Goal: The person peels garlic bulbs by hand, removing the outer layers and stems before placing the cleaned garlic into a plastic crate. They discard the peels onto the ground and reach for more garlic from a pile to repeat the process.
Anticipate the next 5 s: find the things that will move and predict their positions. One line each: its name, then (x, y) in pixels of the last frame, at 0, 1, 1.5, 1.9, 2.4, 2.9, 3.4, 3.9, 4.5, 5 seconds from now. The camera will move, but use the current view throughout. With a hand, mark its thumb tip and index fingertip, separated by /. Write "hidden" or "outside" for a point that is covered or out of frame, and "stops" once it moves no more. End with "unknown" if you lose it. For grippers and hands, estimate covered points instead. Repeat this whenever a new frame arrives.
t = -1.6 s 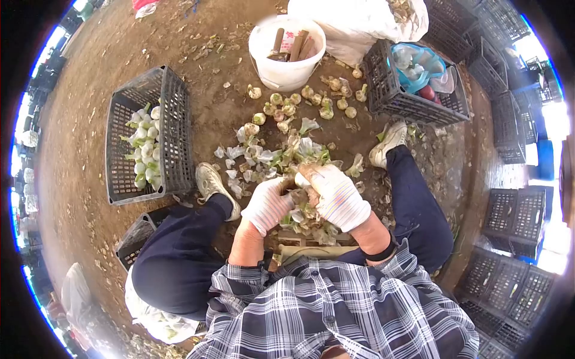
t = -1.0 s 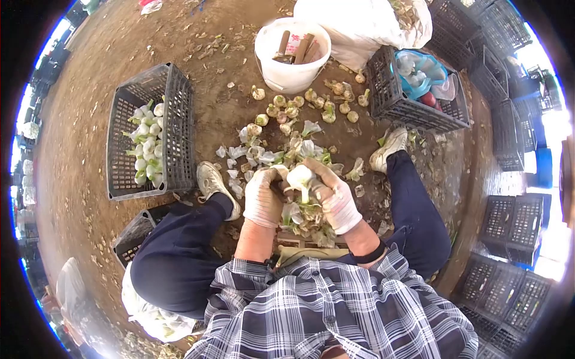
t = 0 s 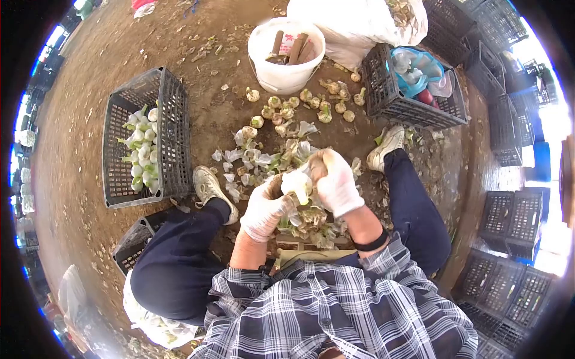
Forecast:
white garlic bulb with short stem: (296, 183) (287, 176) (194, 140) hidden hidden hidden hidden hidden hidden hidden
garlic bulb with short stem: (281, 129) (281, 129) (281, 129) (281, 129) (281, 129) (279, 129) (284, 162) (301, 182) (299, 186) (303, 201)
left hand: (296, 195)/(297, 173) (300, 187)/(285, 160) (180, 149)/(195, 134) (239, 155)/(238, 152) (229, 169)/(239, 173) (260, 165)/(262, 165) (288, 172)/(275, 155) (304, 198)/(294, 170) (285, 183)/(296, 179) (314, 216)/(307, 180)
right hand: (316, 165)/(312, 161) (297, 174)/(293, 165) (301, 144)/(293, 127) (276, 122)/(279, 120) (308, 150)/(307, 143) (280, 129)/(283, 125) (299, 160)/(294, 154) (313, 179)/(302, 177) (315, 187)/(309, 179) (319, 172)/(313, 164)

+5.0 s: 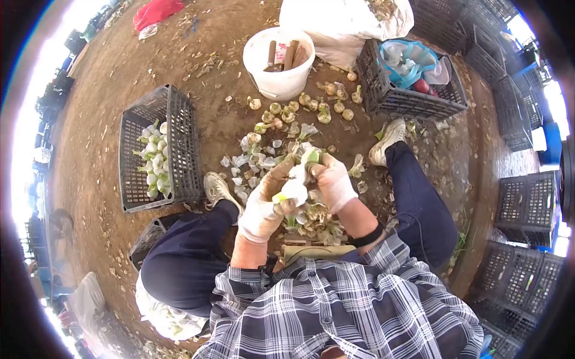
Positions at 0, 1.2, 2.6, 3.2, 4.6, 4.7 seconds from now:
garlic bulb with short stem: (293, 192) (298, 178) (292, 175) (288, 178) (146, 152) (138, 149)
left hand: (294, 199)/(291, 170) (282, 176)/(286, 177) (272, 172)/(271, 171) (275, 173)/(272, 171) (157, 164)/(163, 158) (172, 166)/(179, 161)
right hand: (308, 165)/(304, 158) (296, 194)/(291, 170) (297, 182)/(279, 169) (296, 188)/(273, 172) (274, 146)/(268, 132) (267, 138)/(263, 130)

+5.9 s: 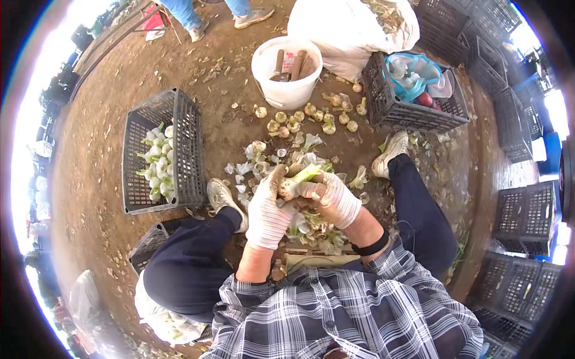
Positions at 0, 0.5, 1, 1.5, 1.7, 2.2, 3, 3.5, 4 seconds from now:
garlic bulb with long green stem: (289, 188) (286, 188) (303, 198) (307, 188) (308, 190) (296, 190) hidden hidden hidden
garlic bulb with long pale stem: (259, 146) (259, 146) (259, 146) (259, 146) (259, 146) (259, 146) (255, 146) (263, 165) (287, 181)
left hand: (304, 199)/(282, 168) (283, 189)/(283, 180) (311, 207)/(295, 170) (296, 196)/(293, 182) (289, 192)/(289, 185) (259, 178)/(261, 179) (256, 172)/(260, 175) (264, 167)/(254, 155) (293, 190)/(274, 167)
right hand: (297, 188)/(289, 187) (306, 188)/(300, 178) (312, 193)/(310, 176) (314, 197)/(300, 176) (317, 195)/(298, 176) (299, 195)/(292, 174) (255, 146)/(248, 142) (264, 155)/(262, 155) (294, 174)/(289, 174)

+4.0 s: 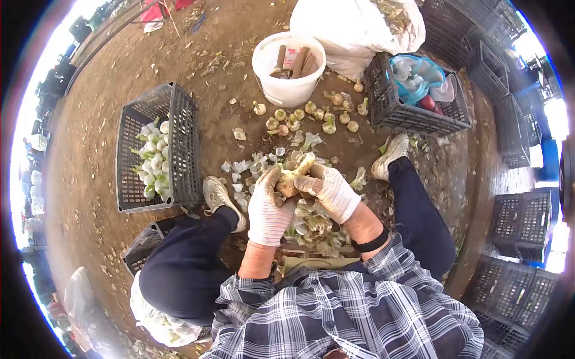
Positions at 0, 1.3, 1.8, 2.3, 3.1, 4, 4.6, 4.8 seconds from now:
garlic bulb with long pale stem: (288, 184) (305, 202) (304, 188) (301, 190) (303, 183) (171, 125) hidden hidden
garlic bulb with green stem: (293, 124) (293, 124) (293, 124) (293, 124) (293, 124) (293, 124) (287, 169) (292, 170)
left hand: (295, 194)/(276, 170) (310, 222)/(293, 180) (292, 196)/(291, 184) (271, 183)/(277, 183) (288, 187)/(285, 181) (235, 172)/(246, 169) (284, 179)/(264, 153) (299, 178)/(279, 154)
right hand: (298, 178)/(291, 177) (309, 198)/(305, 179) (305, 197)/(299, 175) (313, 189)/(303, 170) (311, 194)/(301, 165) (215, 141)/(218, 123) (288, 155)/(285, 152) (304, 152)/(294, 155)

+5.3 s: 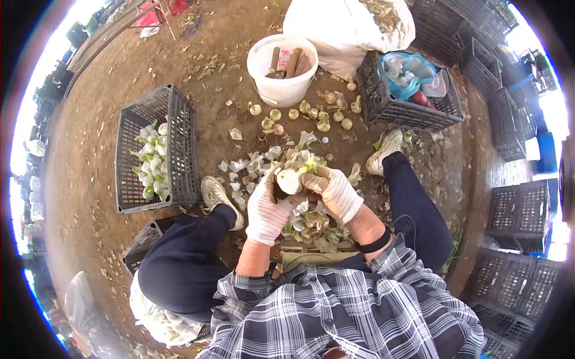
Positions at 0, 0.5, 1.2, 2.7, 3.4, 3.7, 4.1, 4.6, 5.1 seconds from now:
garlic bulb with green stem: (289, 180) (290, 189) (300, 191) (302, 192) (312, 203) (314, 191) (311, 188) (298, 188) (265, 183)
left hand: (303, 194)/(286, 169) (304, 202)/(293, 174) (322, 214)/(302, 171) (314, 199)/(293, 168) (325, 216)/(308, 178) (316, 206)/(311, 175) (302, 200)/(297, 180) (279, 183)/(281, 182) (224, 186)/(225, 185)
right hand: (304, 177)/(296, 176) (308, 184)/(304, 177) (316, 188)/(304, 177) (318, 176)/(316, 171) (318, 193)/(316, 183) (336, 186)/(314, 175) (324, 198)/(309, 173) (310, 200)/(301, 174) (304, 189)/(301, 187)

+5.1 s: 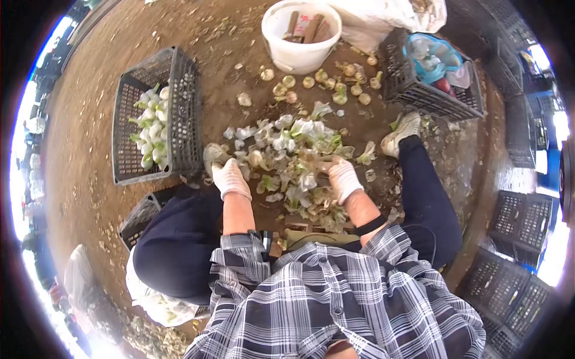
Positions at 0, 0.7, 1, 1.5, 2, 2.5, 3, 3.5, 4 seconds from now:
garlic bulb with green stem: (272, 152) (241, 143) (255, 139) (275, 146) (287, 155) (301, 165) (308, 160) (302, 155) (289, 151)
left hand: (229, 156)/(231, 154) (237, 157)/(235, 162) (251, 144)/(248, 140) (271, 149)/(263, 138) (287, 160)/(281, 142) (300, 174)/(296, 144) (301, 154)/(299, 141) (298, 146)/(296, 136) (271, 136)/(284, 129)
right hand: (318, 165)/(315, 162) (249, 149)/(242, 142) (259, 144)/(257, 128) (297, 138)/(294, 125) (310, 158)/(310, 135) (333, 146)/(327, 139) (325, 153)/(319, 144) (309, 158)/(304, 148) (297, 150)/(292, 147)

